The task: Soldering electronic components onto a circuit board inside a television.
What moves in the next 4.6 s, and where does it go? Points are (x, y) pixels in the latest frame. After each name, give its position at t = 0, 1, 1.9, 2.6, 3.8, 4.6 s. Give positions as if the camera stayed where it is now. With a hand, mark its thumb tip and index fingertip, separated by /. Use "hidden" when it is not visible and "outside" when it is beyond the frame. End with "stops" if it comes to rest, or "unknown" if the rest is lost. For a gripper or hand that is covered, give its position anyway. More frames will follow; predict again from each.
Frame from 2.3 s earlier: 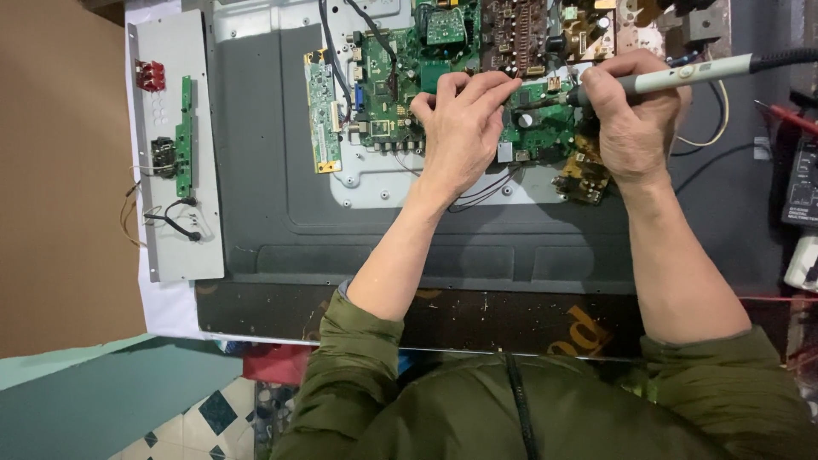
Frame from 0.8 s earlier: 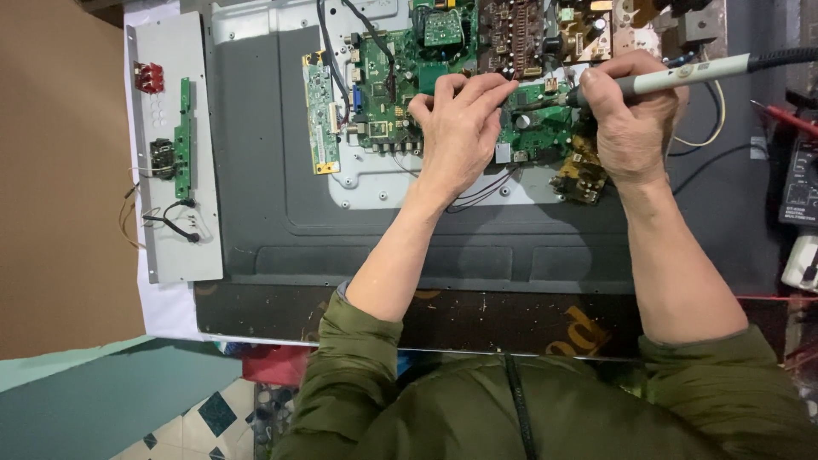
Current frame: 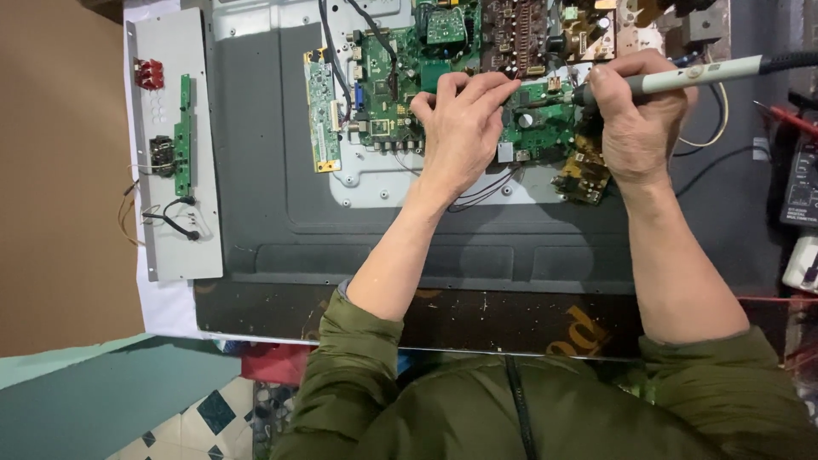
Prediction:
left hand: (493, 107)/(514, 83) (487, 112)/(506, 115) stops

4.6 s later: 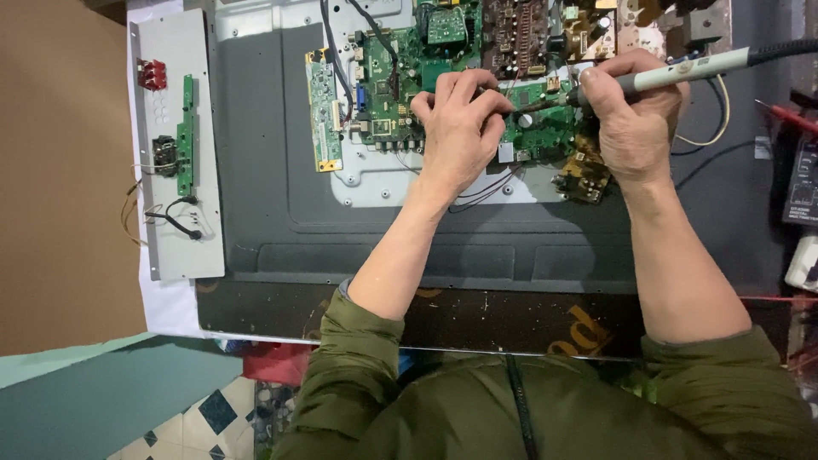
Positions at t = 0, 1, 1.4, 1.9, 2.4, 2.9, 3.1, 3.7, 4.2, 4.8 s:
soldering iron with white handle: (644, 80) (654, 78) (650, 79) (652, 79) (662, 77) (650, 80) stops

